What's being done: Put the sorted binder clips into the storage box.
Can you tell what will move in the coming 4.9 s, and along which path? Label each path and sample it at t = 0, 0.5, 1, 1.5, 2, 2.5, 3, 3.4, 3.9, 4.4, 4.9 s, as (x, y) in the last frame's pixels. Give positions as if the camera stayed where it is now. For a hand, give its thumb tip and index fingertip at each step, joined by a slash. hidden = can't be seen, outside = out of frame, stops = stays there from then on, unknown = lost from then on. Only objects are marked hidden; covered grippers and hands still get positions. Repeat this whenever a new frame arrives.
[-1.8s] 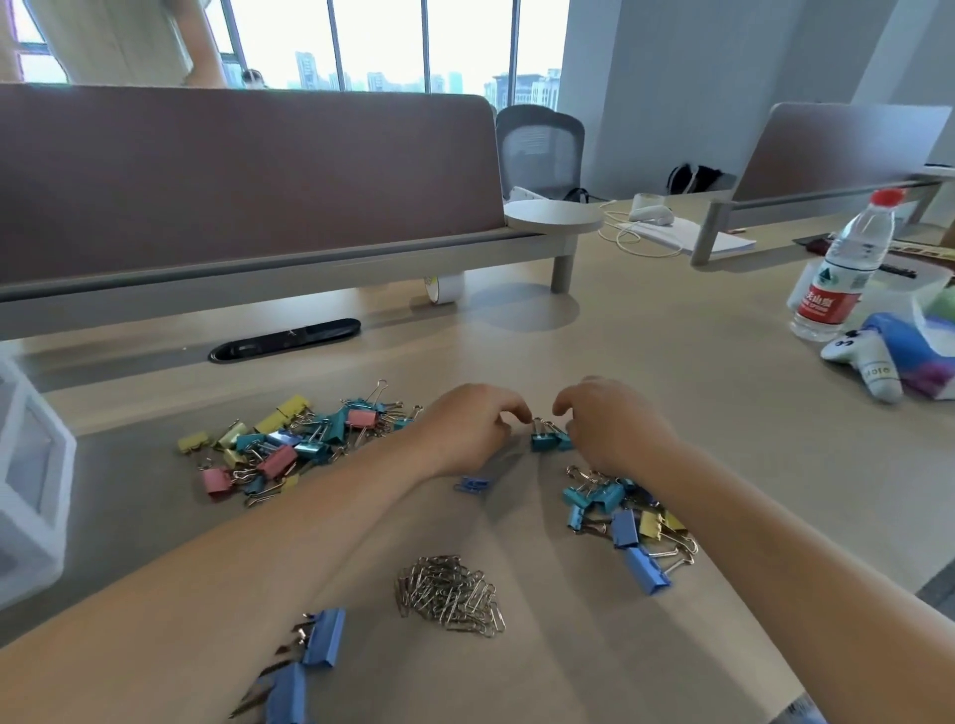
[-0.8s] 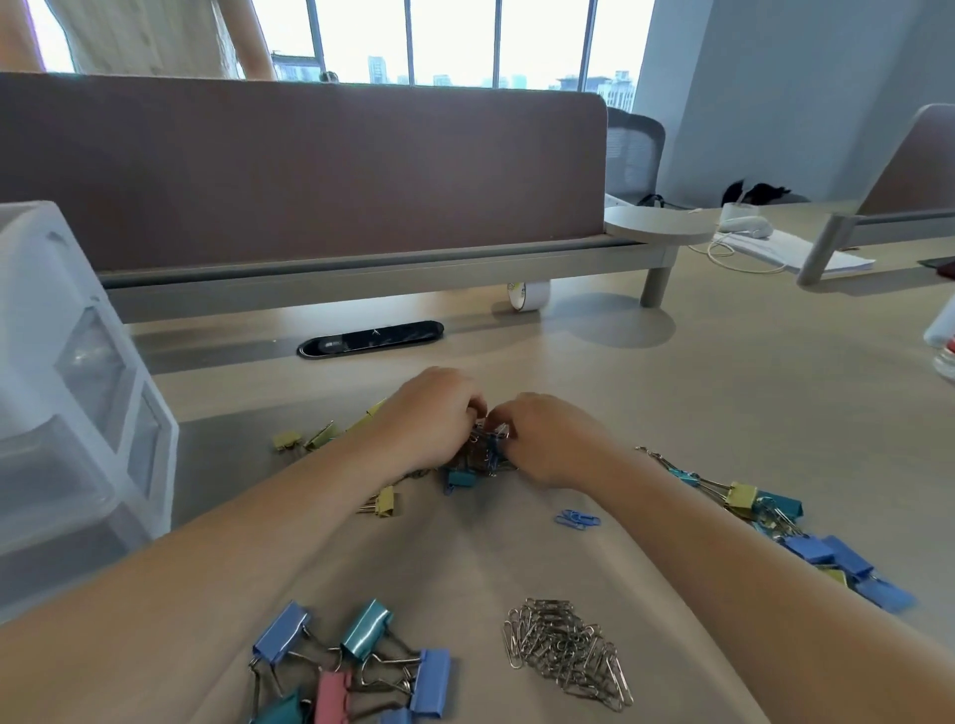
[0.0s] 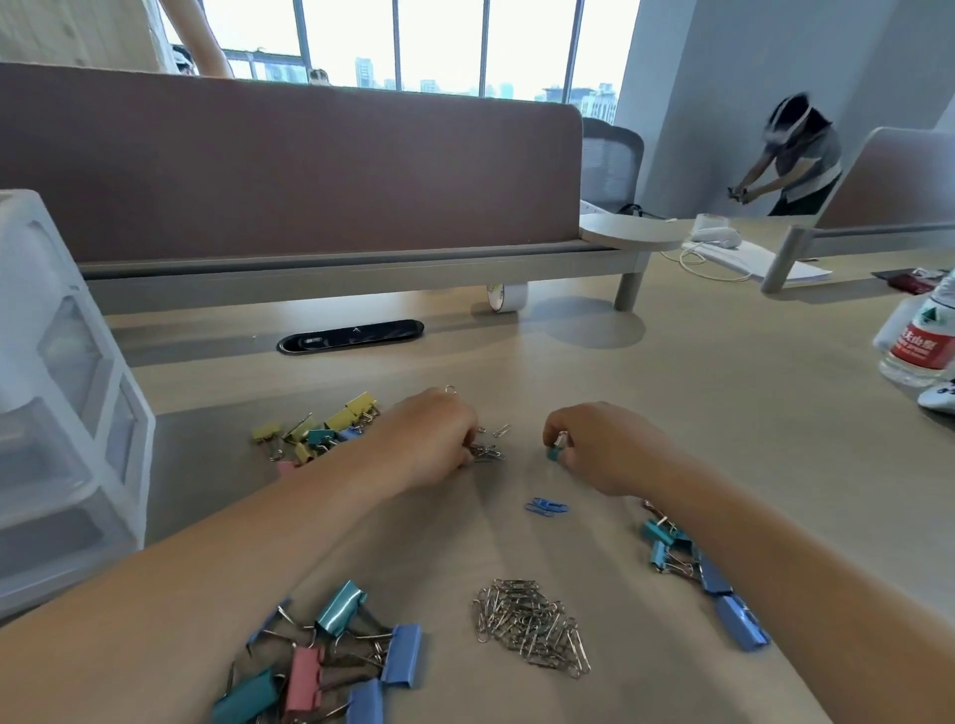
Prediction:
small teal binder clip: (438, 470) (438, 470) (438, 470) (438, 470) (438, 470) (437, 458) (436, 444) (435, 433) (452, 432) (486, 443) (481, 450)
left hand: (472, 453)/(468, 443) (481, 441)/(475, 440) (543, 485)/(549, 484) (440, 435)/(448, 441) (457, 458)/(439, 456) (446, 447)/(448, 442) (425, 425)/(433, 429) (422, 428)/(431, 428) (409, 458)/(392, 463) (410, 451)/(410, 465) (418, 453)/(434, 442)
right hand: (563, 444)/(545, 439) (574, 452)/(548, 452) (624, 462)/(615, 462) (525, 435)/(511, 419) (475, 456)/(493, 452) (492, 441)/(492, 428) (474, 463)/(465, 447) (458, 449)/(450, 424) (479, 436)/(478, 448) (513, 443)/(507, 452) (510, 448)/(504, 458)

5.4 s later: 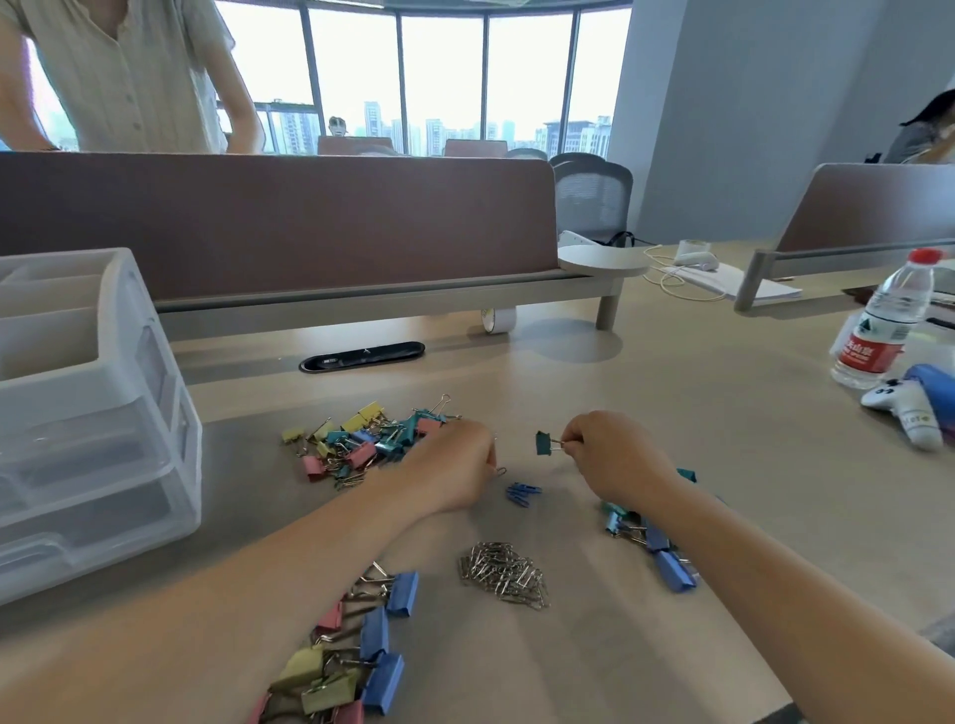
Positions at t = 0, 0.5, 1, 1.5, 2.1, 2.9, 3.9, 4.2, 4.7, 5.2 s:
small bunch of silver paper clips: (455, 452) (455, 452) (455, 452) (455, 452) (455, 452) (455, 452) (453, 467) (461, 485) (463, 501) (477, 544)
left hand: (483, 464)/(477, 478) (530, 476)/(529, 475) (430, 444)/(430, 449) (432, 463)/(429, 460) (419, 440)/(444, 442) (417, 416)/(431, 417) (445, 472)/(433, 474) (447, 480)/(447, 472) (450, 491)/(456, 487) (457, 509)/(476, 513)
right hand: (573, 439)/(567, 450) (671, 456)/(661, 454) (516, 448)/(508, 439) (486, 449)/(491, 450) (466, 432)/(463, 420) (465, 429)/(460, 427) (485, 452)/(471, 457) (487, 468)/(471, 476) (483, 474)/(472, 484) (503, 510)/(478, 519)

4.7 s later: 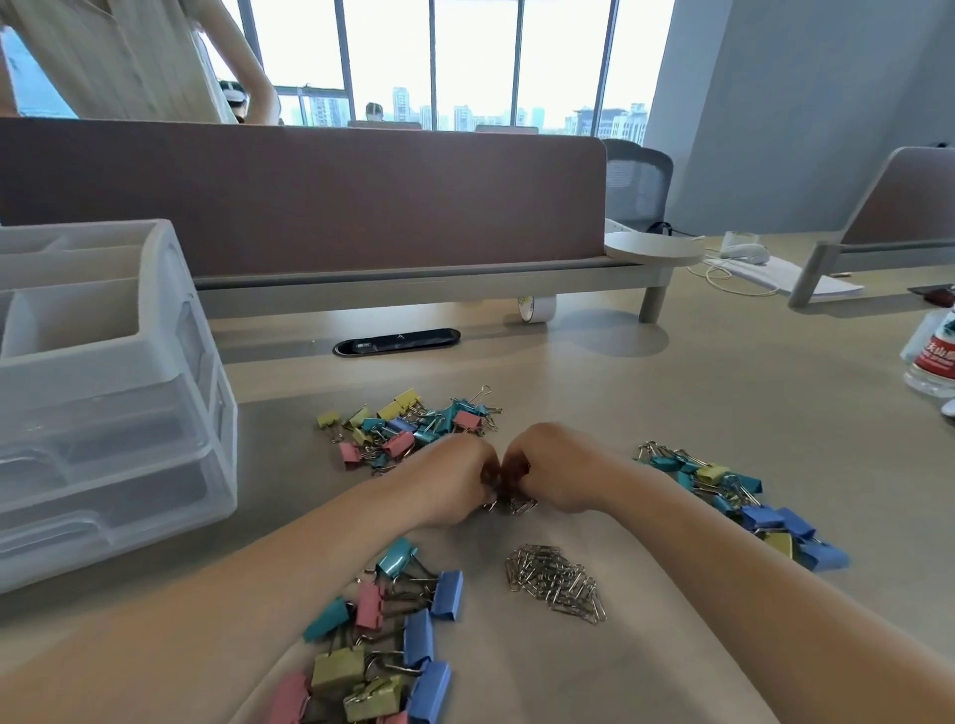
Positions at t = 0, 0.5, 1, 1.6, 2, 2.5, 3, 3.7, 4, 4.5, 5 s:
small bunch of silver paper clips: (507, 500) (523, 542) hidden hidden hidden hidden hidden hidden hidden hidden hidden
small teal binder clip: hidden hidden (466, 405) (466, 405) (469, 405) (513, 408) (542, 419) hidden hidden hidden hidden
small pink binder clip: (467, 421) (467, 421) (467, 421) (467, 421) (467, 421) hidden hidden (548, 423) (574, 424) (583, 418) (594, 412)
left hand: (489, 487)/(494, 482) (498, 507)/(516, 512) (477, 452)/(487, 458) (469, 405)/(461, 383) (458, 391)/(452, 378) (479, 420)/(460, 414) (488, 380)/(471, 392) (547, 427)/(535, 417) (526, 402)/(542, 402) (465, 391)/(476, 392) (455, 436)/(441, 419)
right hand: (525, 470)/(511, 480) (548, 511)/(519, 518) (544, 450)/(524, 455) (493, 401)/(473, 380) (488, 395)/(480, 393) (540, 385)/(518, 387) (556, 392)/(540, 382) (579, 411)/(554, 413) (573, 396)/(563, 381) (564, 407)/(557, 394) (494, 407)/(491, 408)

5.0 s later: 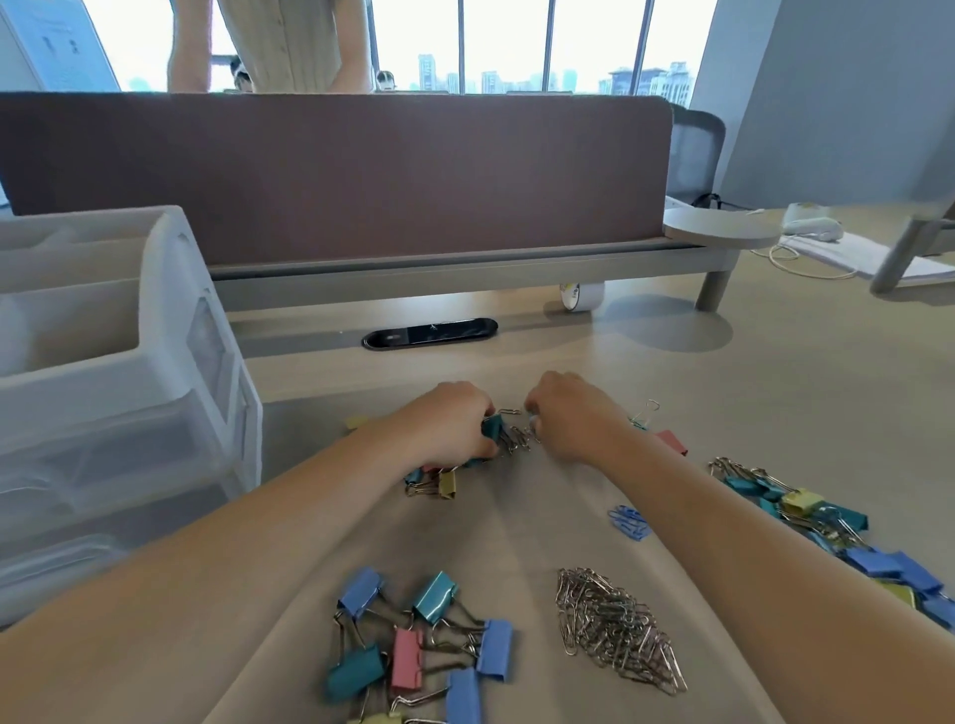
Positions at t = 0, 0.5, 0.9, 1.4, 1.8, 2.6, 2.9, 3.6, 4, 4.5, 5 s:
small teal binder clip: (492, 427) (481, 403) (561, 402) (653, 447) (651, 446) (648, 443) (648, 443) hidden hidden hidden hidden
small teal binder clip: hidden hidden hidden hidden hidden (480, 444) (483, 446) (542, 420) (543, 421) (555, 419) (625, 449)
small teal binder clip: hidden hidden hidden hidden hidden hidden hidden (490, 433) (482, 430) (495, 401) (586, 421)
left hand: (497, 447)/(481, 426) (502, 410)/(480, 414) (582, 411)/(551, 415) (637, 450)/(656, 428) (586, 422)/(593, 408) (420, 407)/(451, 403) (429, 409)/(454, 406) (467, 426)/(510, 421) (462, 425)/(487, 423) (496, 395)/(509, 385) (586, 415)/(587, 415)
right hand: (540, 413)/(536, 413) (534, 399)/(534, 393) (595, 434)/(594, 429) (694, 423)/(665, 418) (634, 414)/(615, 411) (454, 477)/(456, 437) (457, 460)/(463, 437) (530, 425)/(540, 408) (532, 425)/(540, 408) (544, 425)/(552, 409) (613, 459)/(612, 436)

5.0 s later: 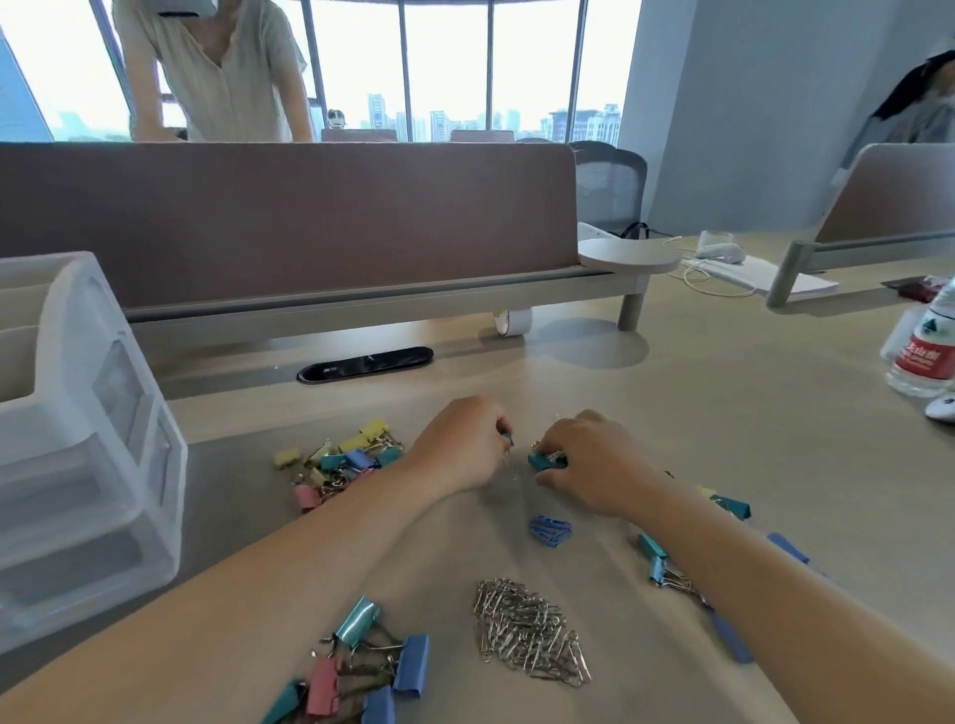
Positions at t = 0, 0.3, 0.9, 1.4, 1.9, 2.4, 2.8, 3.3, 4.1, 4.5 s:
small teal binder clip: (545, 461) (582, 460) hidden hidden (546, 458) stops
small teal binder clip: (507, 437) (537, 451) hidden hidden hidden hidden hidden hidden hidden hidden
few silver paper clips: (429, 463) (429, 463) (429, 463) (429, 463) (413, 479) (411, 487) (470, 533) (481, 526) (483, 546) (488, 575)
left hand: (506, 432)/(508, 432) (527, 447)/(544, 441) (426, 434)/(437, 427) (408, 457)/(399, 468) (395, 456)/(402, 463) (381, 440)/(400, 451) (409, 477)/(416, 475) (397, 473)/(405, 471) (411, 533)/(428, 529) (450, 551)/(473, 545)
right hand: (534, 471)/(535, 451) (583, 466)/(573, 447) (495, 446)/(485, 430) (447, 448)/(443, 444) (441, 473)/(429, 468) (426, 480)/(414, 473) (472, 505)/(459, 508) (473, 464)/(462, 466) (502, 528)/(463, 540) (517, 556)/(476, 562)

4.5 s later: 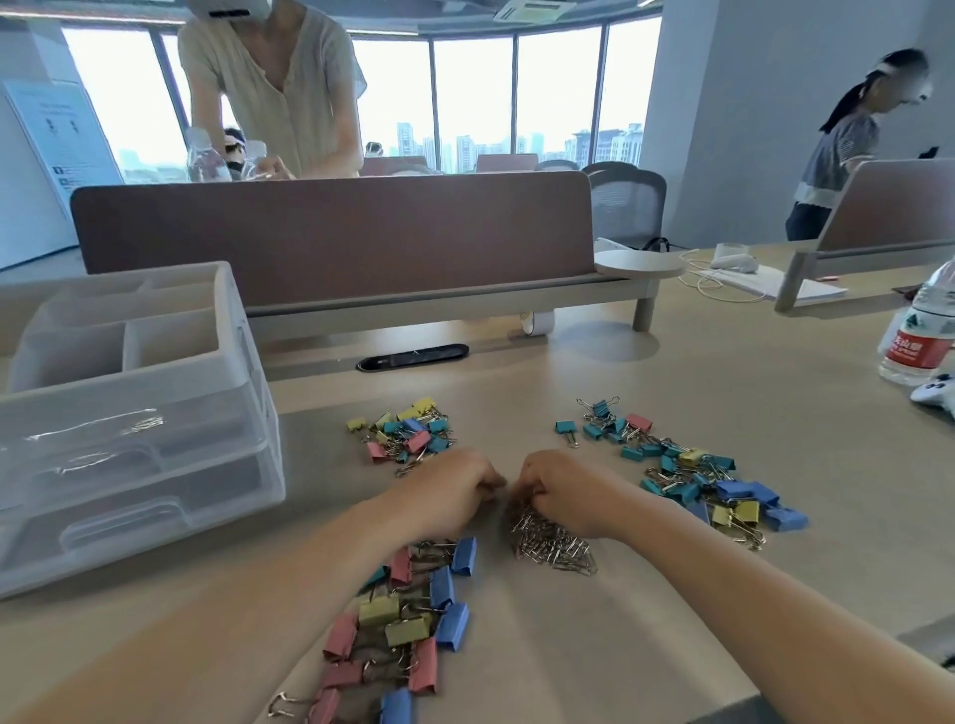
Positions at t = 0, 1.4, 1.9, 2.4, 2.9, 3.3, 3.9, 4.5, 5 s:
pile of silver paper clips: (551, 543) (545, 526) (540, 516) (535, 519) (535, 507) (534, 509) (425, 386) (147, 305) (165, 344)
left hand: (489, 484)/(507, 484) (539, 559)/(522, 516) (533, 532)/(525, 516) (519, 505)/(527, 506) (519, 484)/(532, 495) (523, 489)/(535, 499) (413, 381)/(424, 393) (149, 312)/(157, 322) (143, 321)/(158, 337)
right hand: (541, 490)/(509, 497) (557, 564)/(560, 516) (540, 548)/(550, 522) (546, 511)/(540, 503) (543, 484)/(545, 489) (539, 493)/(540, 499) (436, 379)/(447, 397) (183, 309)/(204, 327) (199, 326)/(207, 339)

